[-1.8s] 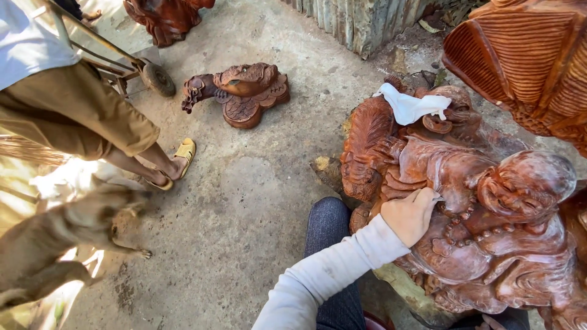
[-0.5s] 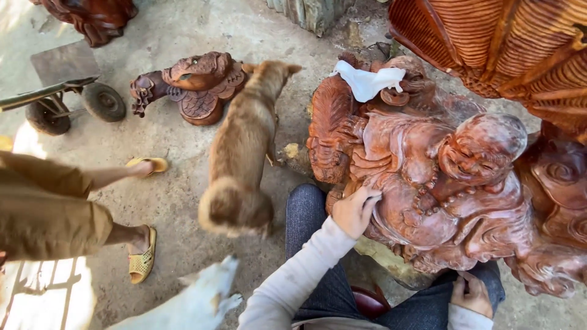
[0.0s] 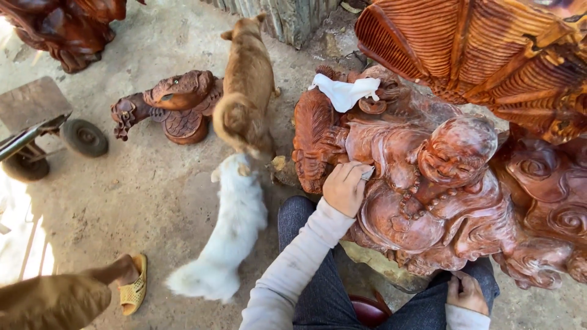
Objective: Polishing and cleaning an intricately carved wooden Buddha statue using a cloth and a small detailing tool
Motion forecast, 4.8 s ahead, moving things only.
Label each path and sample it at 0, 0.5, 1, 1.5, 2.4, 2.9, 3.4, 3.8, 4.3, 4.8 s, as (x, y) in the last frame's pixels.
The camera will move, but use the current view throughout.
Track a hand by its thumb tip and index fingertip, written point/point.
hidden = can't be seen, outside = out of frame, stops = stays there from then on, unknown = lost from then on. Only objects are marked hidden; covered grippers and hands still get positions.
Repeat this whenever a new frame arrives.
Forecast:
small folded gray piece of sandpaper: (367, 172) (366, 173) (360, 176) (350, 177) (340, 177) (342, 175) (339, 194) (331, 241) (338, 250) (341, 228)
left hand: (359, 175)/(368, 168) (355, 172)/(367, 166) (362, 173)/(359, 167) (343, 177)/(351, 170) (339, 180)/(337, 183) (342, 178)/(338, 181) (345, 195)/(345, 192) (339, 236)/(336, 239) (351, 250)/(344, 242) (339, 227)/(346, 225)
right hand: (454, 279)/(455, 270) (451, 279)/(455, 281) (450, 275)/(454, 276) (450, 280)/(452, 283) (450, 278)/(452, 273) (452, 277)/(451, 271) (451, 276)/(451, 268) (448, 282)/(446, 273) (449, 284)/(447, 275) (450, 287)/(450, 277)

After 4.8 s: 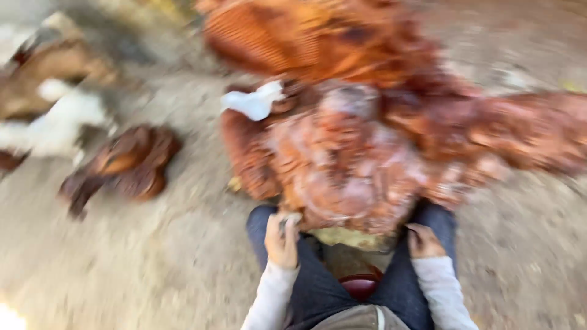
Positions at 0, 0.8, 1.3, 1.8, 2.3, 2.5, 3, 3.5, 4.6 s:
small folded gray piece of sandpaper: (291, 221) (285, 166) (280, 167) (292, 167) (291, 162) (285, 172) (284, 167) (293, 170) (282, 173)
left hand: (288, 220)/(294, 216) (286, 179)/(279, 163) (283, 174)/(279, 173) (289, 167)/(287, 162) (289, 166)/(288, 162) (285, 173)/(280, 175) (283, 170)/(280, 167) (290, 173)/(287, 168) (280, 180)/(275, 170)

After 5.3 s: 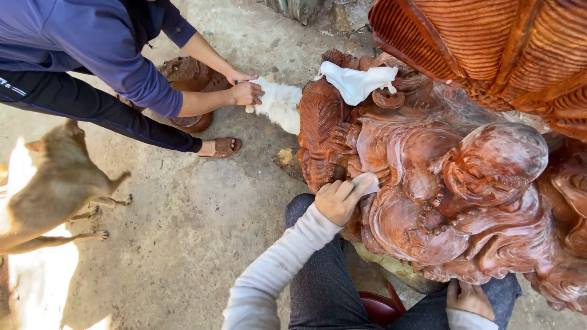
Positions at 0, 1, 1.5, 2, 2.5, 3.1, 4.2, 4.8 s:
small folded gray piece of sandpaper: (368, 184) (361, 179) (381, 185) (383, 182) (379, 196) (371, 191) (382, 183) (376, 187)
left hand: (356, 187)/(367, 178) (346, 188)/(359, 174) (368, 187)/(382, 178) (375, 185)/(388, 173) (376, 198)/(380, 186) (365, 196)/(368, 186) (373, 189)/(380, 180) (367, 191)/(372, 183)

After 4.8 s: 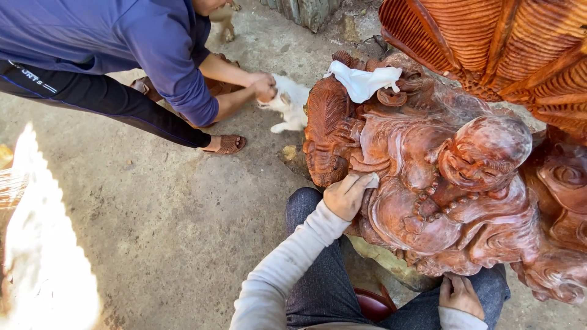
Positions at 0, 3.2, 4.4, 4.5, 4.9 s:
small folded gray piece of sandpaper: (371, 181) (367, 183) (379, 173) (368, 174) (381, 163)
left hand: (364, 184)/(369, 177) (358, 190)/(370, 183) (375, 175)/(375, 166) (363, 177)/(366, 170) (371, 168)/(376, 152)

